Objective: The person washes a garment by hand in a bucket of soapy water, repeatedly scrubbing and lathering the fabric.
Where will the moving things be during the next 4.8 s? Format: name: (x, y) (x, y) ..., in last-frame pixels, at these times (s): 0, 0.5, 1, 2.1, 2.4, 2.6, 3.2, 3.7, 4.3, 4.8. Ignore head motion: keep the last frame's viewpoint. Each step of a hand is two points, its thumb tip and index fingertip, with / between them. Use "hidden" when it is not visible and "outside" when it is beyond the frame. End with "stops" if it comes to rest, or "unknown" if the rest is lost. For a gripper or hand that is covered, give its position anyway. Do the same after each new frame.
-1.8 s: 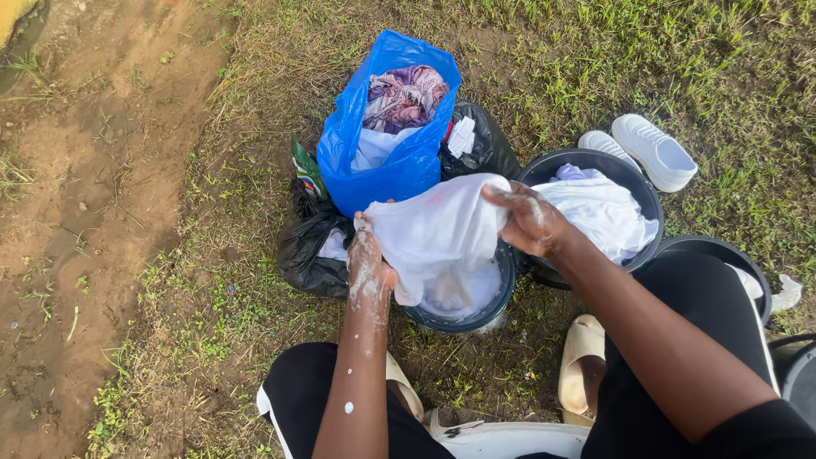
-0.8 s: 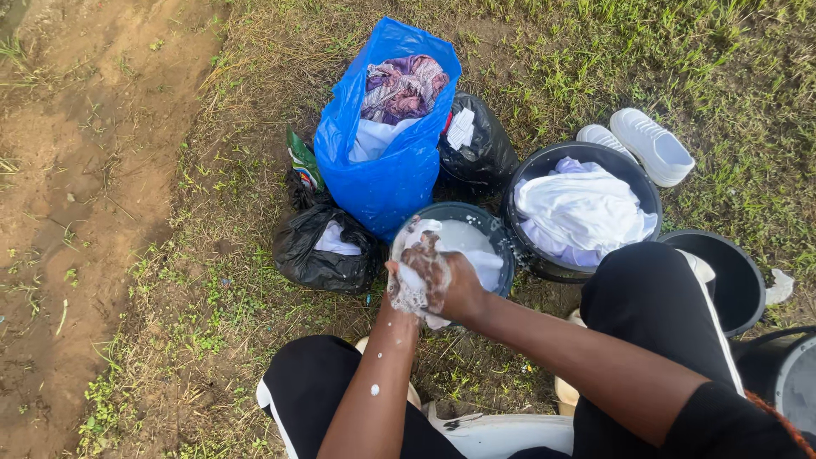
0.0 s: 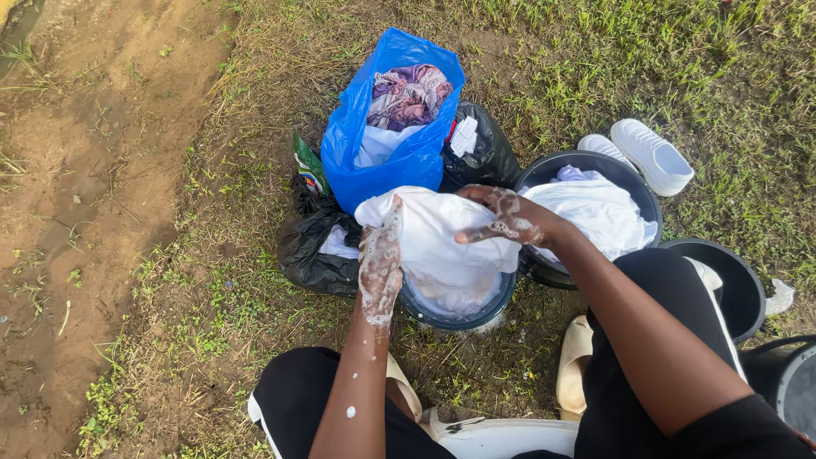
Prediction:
wet white garment: (437, 237) (441, 228) (461, 262) (464, 245) (462, 258) (435, 247) (447, 239) (446, 254) (441, 245) (446, 237)
left hand: (396, 203)/(406, 214) (390, 202)/(402, 218) (425, 211)/(433, 230) (406, 211)/(417, 214) (455, 233)/(458, 232) (409, 210)/(424, 208) (412, 204)/(435, 199) (422, 215)/(441, 214) (434, 220)/(440, 224) (401, 197)/(436, 201)
right hand: (459, 226)/(458, 202) (486, 184)/(468, 185) (404, 306)/(400, 281) (486, 185)/(483, 176) (451, 220)/(437, 194) (465, 269)/(443, 245) (480, 189)/(462, 176) (415, 260)/(414, 248) (456, 234)/(440, 209) (466, 186)/(444, 190)

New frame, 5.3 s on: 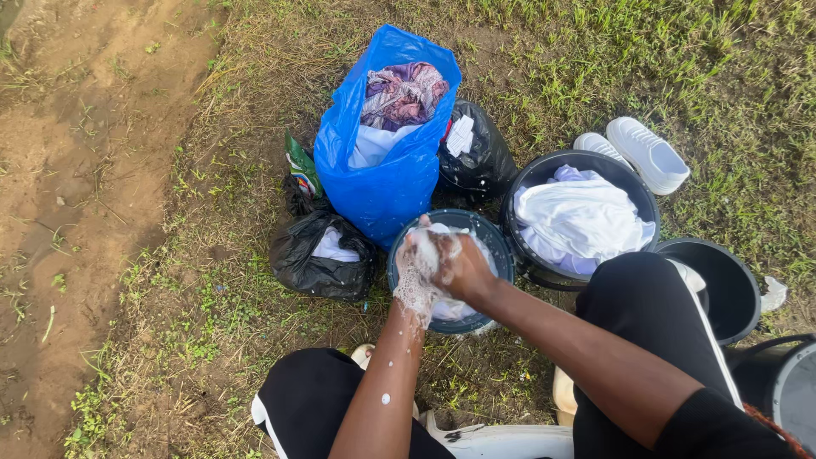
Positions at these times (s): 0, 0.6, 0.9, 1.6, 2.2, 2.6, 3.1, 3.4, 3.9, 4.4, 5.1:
wet white garment: (440, 268) (452, 244) (453, 242) (447, 271) (446, 272) (471, 265) (433, 246) (441, 256) (455, 232) (472, 191) (445, 270)
left hand: (433, 223)/(432, 228) (397, 211)/(419, 218) (375, 208)/(399, 211) (437, 225)/(443, 232) (442, 226)/(447, 234) (441, 253)/(426, 241) (426, 239)/(425, 233) (418, 241)/(421, 234) (363, 245)/(402, 223) (467, 296)/(451, 253) (423, 248)/(427, 232)
right hand: (428, 265)/(418, 247) (484, 199)/(484, 217) (515, 190)/(504, 189) (421, 259)/(418, 247) (438, 258)/(443, 256) (474, 222)/(483, 232) (483, 322)/(472, 324) (484, 268)/(499, 227) (515, 181)/(515, 173) (522, 78)/(520, 65) (465, 282)/(468, 223)

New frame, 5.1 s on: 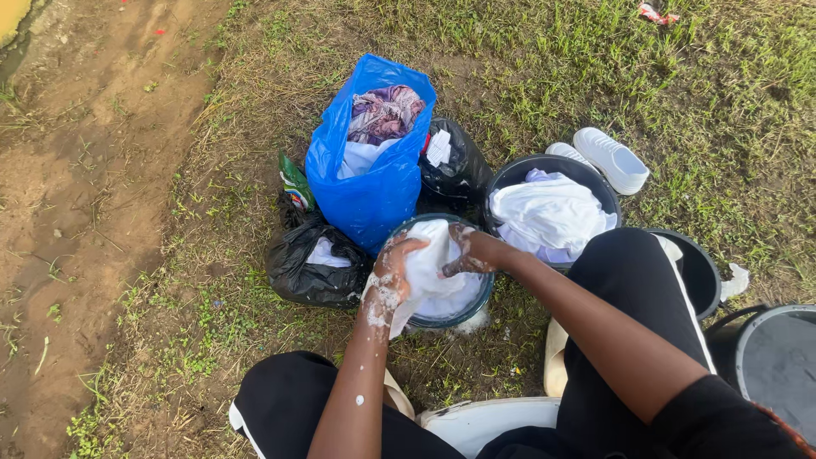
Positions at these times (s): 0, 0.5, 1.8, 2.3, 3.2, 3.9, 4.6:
wet white garment: (428, 268) (434, 267) (424, 236) (425, 258) (429, 228) (420, 261) (448, 248)
left hand: (407, 248)/(410, 234) (425, 219)/(427, 218) (393, 214)/(397, 210) (428, 226)/(428, 221) (407, 211)/(416, 201) unknown
right hand: (446, 276)/(447, 223) (420, 235)/(431, 215) (464, 256)/(449, 235) (429, 282)/(419, 243) (457, 255)/(454, 221) (411, 287)/(407, 251) (437, 211)/(442, 211)

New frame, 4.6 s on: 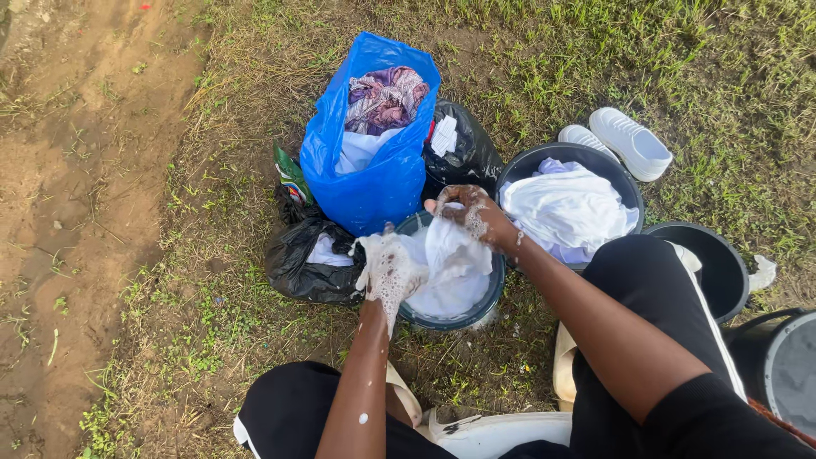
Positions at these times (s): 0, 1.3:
wet white garment: (449, 252) (424, 275)
right hand: (436, 213)/(441, 212) (427, 279)/(422, 265)

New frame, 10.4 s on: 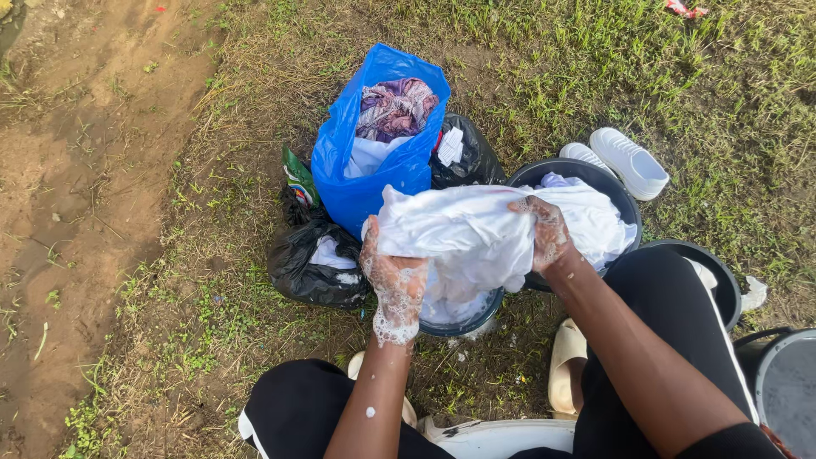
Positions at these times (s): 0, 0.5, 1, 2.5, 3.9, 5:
wet white garment: (456, 236) (429, 259) (436, 252) (458, 255) (426, 276) (457, 259)
right hand: (516, 209)/(495, 208) (418, 275)/(425, 246) (423, 283)/(438, 261) (503, 187)/(495, 186) (432, 258)/(438, 252) (467, 238)/(455, 219)

